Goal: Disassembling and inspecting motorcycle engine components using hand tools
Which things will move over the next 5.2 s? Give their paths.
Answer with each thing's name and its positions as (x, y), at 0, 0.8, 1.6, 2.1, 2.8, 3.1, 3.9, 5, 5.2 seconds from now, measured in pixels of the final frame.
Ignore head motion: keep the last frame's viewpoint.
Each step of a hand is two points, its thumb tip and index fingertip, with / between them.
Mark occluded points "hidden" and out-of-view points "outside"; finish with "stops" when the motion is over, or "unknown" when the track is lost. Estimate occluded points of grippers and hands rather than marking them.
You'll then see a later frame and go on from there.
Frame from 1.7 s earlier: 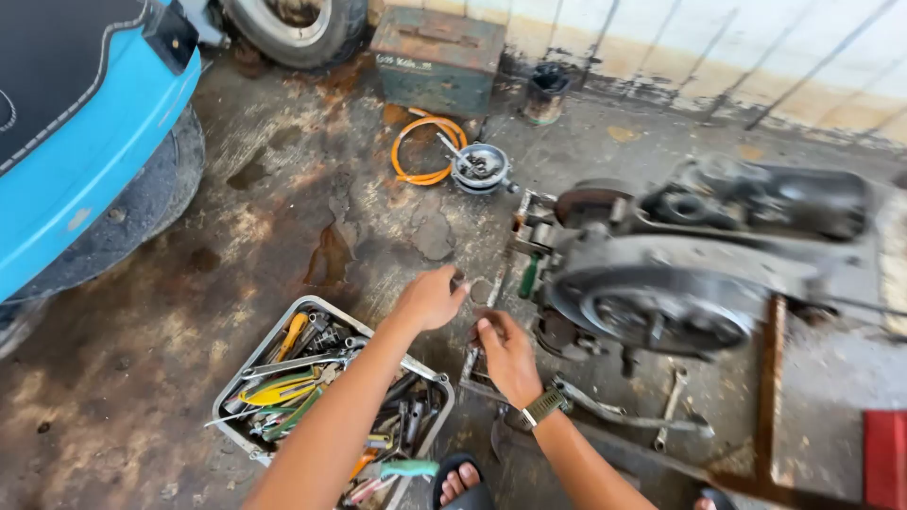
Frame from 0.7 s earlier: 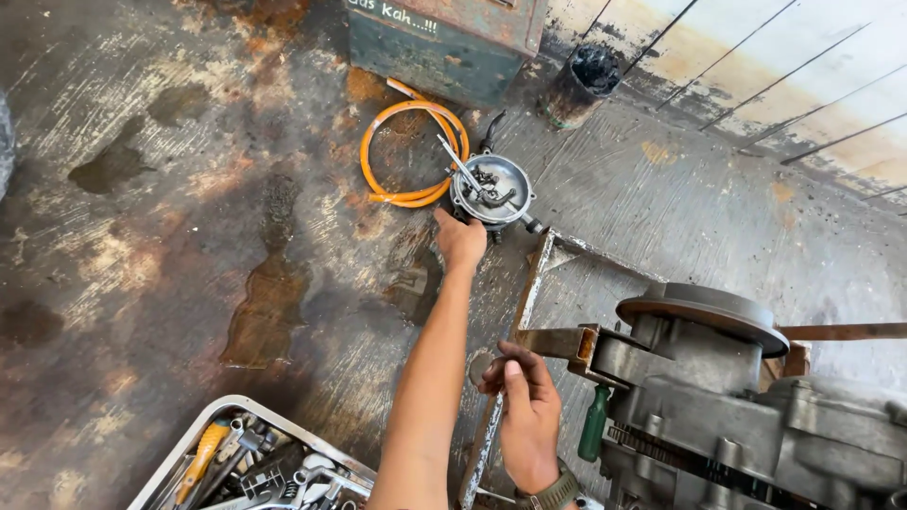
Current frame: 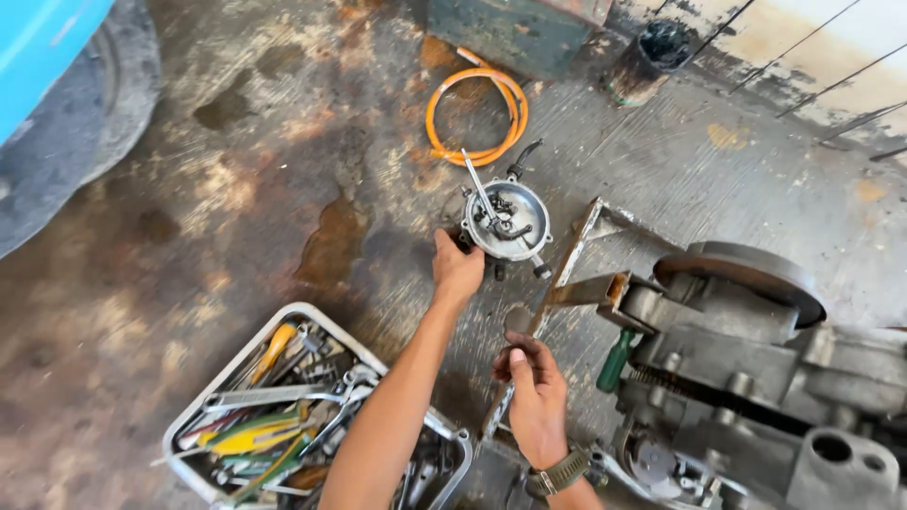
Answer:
round silver engine cover holding bolts: (506, 220) outside outside outside outside (694, 429) (671, 401) (707, 502) outside
round clutch cover with dark lever: (503, 227) (472, 490) outside outside (636, 479) (628, 399) (608, 375) (601, 366) (601, 366)
steel shaft with lever arm: (479, 186) (416, 404) (441, 503) outside (635, 438) (632, 370) (616, 356) (628, 406) (619, 418)
left hand: (474, 249)/(454, 236) (414, 459)/(362, 422) outside/(392, 503) outside (581, 463)/(571, 430) (581, 379)/(570, 358) (565, 371)/(557, 356) (605, 433)/(580, 414) (597, 440)/(576, 425)
right hand: (516, 356)/(507, 340) (526, 452)/(519, 431) outside/(507, 481) outside (640, 475)/(632, 449) (633, 407)/(631, 387) (620, 386)/(624, 372) (625, 436)/(629, 425) (616, 443)/(619, 432)

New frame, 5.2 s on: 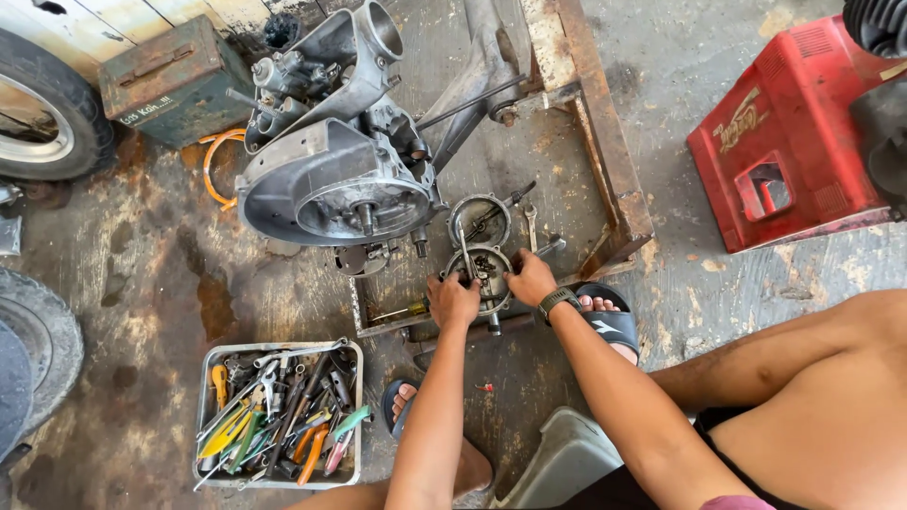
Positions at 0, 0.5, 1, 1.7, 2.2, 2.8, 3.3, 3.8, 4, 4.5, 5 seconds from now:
round silver engine cover holding bolts: (480, 279) (476, 294) (473, 290) (471, 285) (473, 280) (474, 281) (466, 302) stops
steel shaft with lever arm: (465, 254) (446, 280) (421, 294) (434, 288) (437, 287) (458, 287) (517, 274) (477, 243) (469, 241) (482, 240) (479, 211)
left hand: (476, 280)/(464, 280) (449, 311)/(439, 310) (429, 323)/(422, 321) (437, 322)/(430, 319) (439, 323)/(430, 317) (448, 328)/(441, 313) (485, 334)/(473, 307) (455, 340)/(436, 310) (447, 346)/(431, 319) (440, 330)/(431, 299) (423, 295)/(407, 269)
right hand: (504, 275)/(511, 265) (499, 282)/(507, 268) (499, 281)/(508, 272) (497, 277)/(501, 270) (501, 272)/(506, 267) (499, 272)/(507, 265) (504, 217)/(500, 214) (485, 293)/(450, 273) (471, 308)/(456, 289) (466, 301)/(442, 282) (449, 294)/(435, 275)

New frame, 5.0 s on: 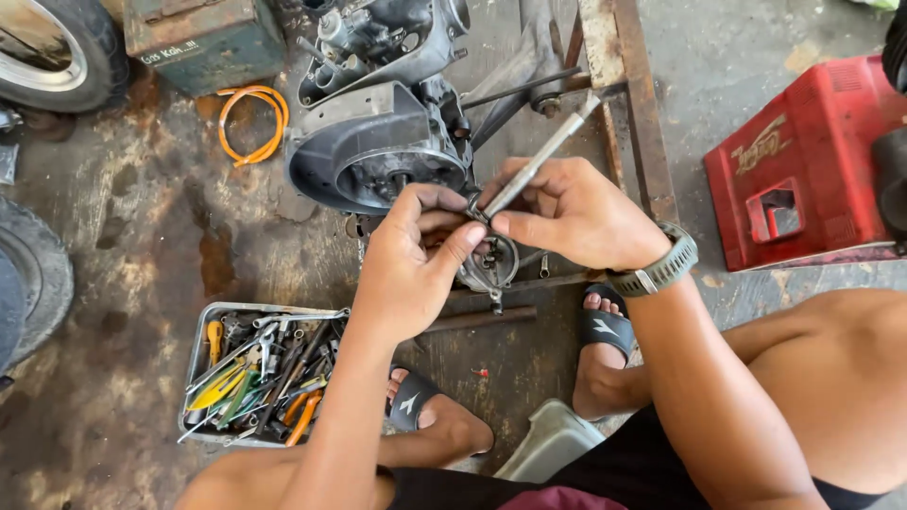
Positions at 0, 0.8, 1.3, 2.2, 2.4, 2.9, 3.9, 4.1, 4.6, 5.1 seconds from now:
steel shaft with lever arm: (536, 160) (501, 303) (499, 304) (488, 308) (486, 306) (486, 306) (489, 300) (488, 300) (502, 290) (514, 283)
left hand: (475, 230)/(461, 208) (475, 345)/(470, 331) (476, 349)/(469, 333) (476, 353)/(469, 335) (474, 351)/(468, 337) (474, 353)/(467, 335) (474, 345)/(461, 332) (476, 346)/(462, 332) (466, 334)/(460, 328) (443, 336)/(452, 332)
right hand: (499, 230)/(487, 215) (482, 343)/(482, 340) (482, 341)/(482, 344) (478, 341)/(483, 350) (479, 340)/(480, 350) (478, 341)/(478, 353) (475, 331)/(479, 341) (472, 328)/(476, 337) (483, 293)/(482, 307) (509, 281)/(505, 284)

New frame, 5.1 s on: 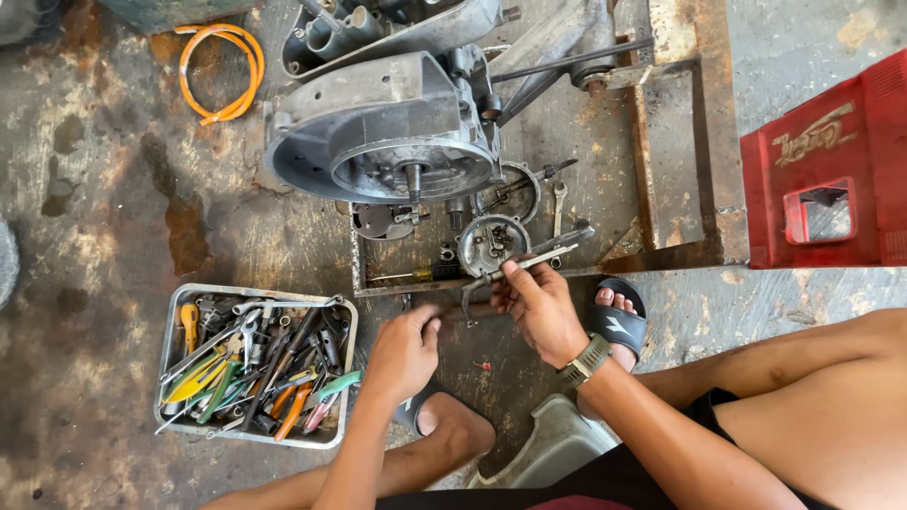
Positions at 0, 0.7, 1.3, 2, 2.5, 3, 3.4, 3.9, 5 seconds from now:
steel shaft with lever arm: (517, 266) (515, 274) (510, 290) (460, 287) (435, 269) (443, 278) stops
left hand: (437, 326)/(447, 320) (458, 307)/(467, 300) (469, 324)/(459, 305) (406, 309)/(419, 300) (392, 305)/(415, 307) stops
right hand: (512, 264)/(507, 266) (498, 288)/(488, 280) (491, 309)/(477, 300) (550, 231)/(537, 244) (553, 222)/(545, 219) (514, 251)/(507, 249) (517, 251)/(506, 240) (514, 268)/(514, 254) (515, 267)/(515, 254)

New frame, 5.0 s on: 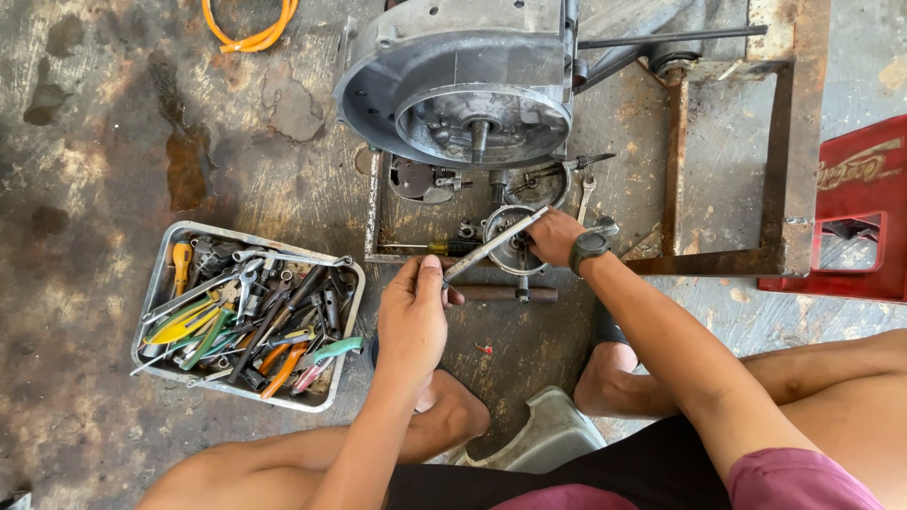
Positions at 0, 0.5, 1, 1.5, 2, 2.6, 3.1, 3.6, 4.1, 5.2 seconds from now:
steel shaft with lever arm: (492, 246) (487, 243) (488, 243) (491, 246) (507, 252) (530, 267) (474, 295) (230, 208) (295, 206) (467, 278)
left hand: (431, 265)/(457, 271) (424, 263)/(452, 271) (427, 261)/(453, 272) (428, 263)/(454, 274) (447, 269)/(469, 277) (474, 278)/(488, 281) (414, 292)/(444, 286) (199, 238)/(222, 237) (246, 231)/(271, 231) (408, 285)/(413, 292)
right hand: (532, 248)/(534, 236) (538, 221)/(534, 220) (533, 214)/(533, 214) (535, 216)/(532, 210) (530, 228)/(529, 223) (514, 223)/(516, 210) (494, 219)/(496, 205) (443, 211)/(438, 197) (456, 220)/(450, 212) (559, 244)/(540, 228)

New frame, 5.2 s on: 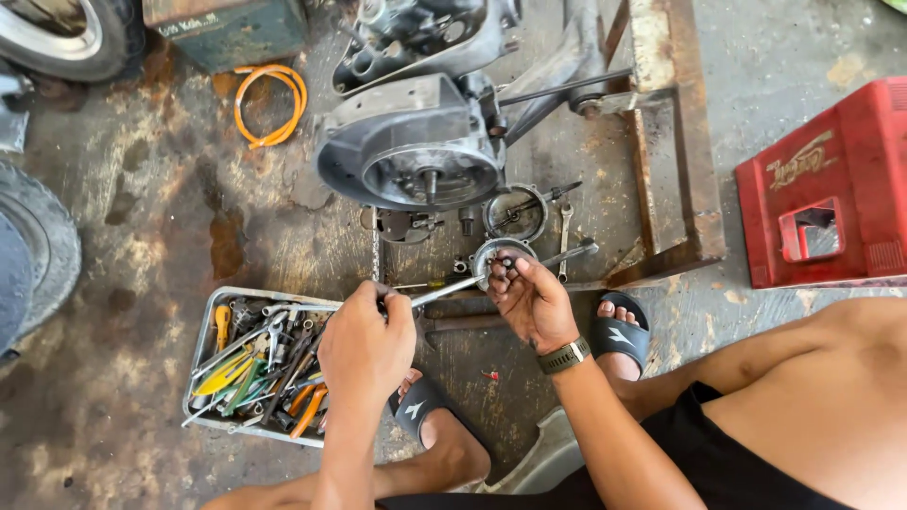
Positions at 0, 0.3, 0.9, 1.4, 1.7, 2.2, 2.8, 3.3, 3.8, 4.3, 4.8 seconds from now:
steel shaft with lever arm: (441, 292) (484, 297) (553, 344) (406, 330) (345, 327) (279, 378) (266, 373) (293, 356) (419, 332) (449, 307) (455, 309)
left hand: (389, 300)/(397, 310) (446, 272)/(429, 305) (543, 297)/(549, 276) (380, 297)/(364, 295) (304, 299)/(287, 298) (238, 358)/(219, 358) (226, 354)/(209, 358) (254, 339)/(235, 337) (396, 315)/(383, 336) (429, 305)/(411, 315) (435, 311)/(417, 315)
right hand: (522, 261)/(504, 250) (563, 267)/(544, 254) (579, 304)/(587, 281) (570, 259)/(550, 265) (451, 310)/(442, 304) (371, 372)/(371, 355) (363, 374)/(376, 359) (381, 360)/(392, 360) (495, 275)/(504, 270) (546, 267)/(554, 264) (545, 260)/(548, 255)

